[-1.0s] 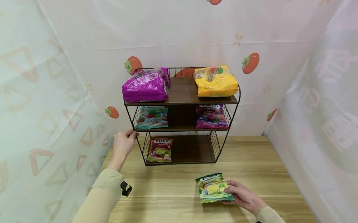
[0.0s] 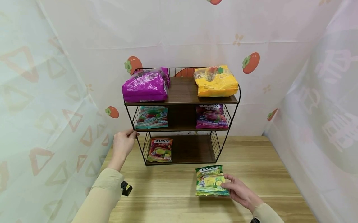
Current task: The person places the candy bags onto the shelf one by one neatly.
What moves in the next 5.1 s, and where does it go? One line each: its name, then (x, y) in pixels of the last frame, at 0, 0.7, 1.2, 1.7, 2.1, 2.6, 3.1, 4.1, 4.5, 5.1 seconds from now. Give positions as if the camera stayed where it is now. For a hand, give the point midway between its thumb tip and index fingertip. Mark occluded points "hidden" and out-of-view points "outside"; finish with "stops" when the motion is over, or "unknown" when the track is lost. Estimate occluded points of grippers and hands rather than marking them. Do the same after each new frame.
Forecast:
green and yellow Fox's candy bag: (211, 181) (208, 175) (205, 171) (203, 168) (203, 168) (203, 168) (204, 168) (202, 167) (203, 162) (202, 158)
right hand: (219, 182) (214, 176) (212, 172) (211, 169) (210, 169) (210, 168) (212, 171) (211, 174) (212, 170) (212, 167)

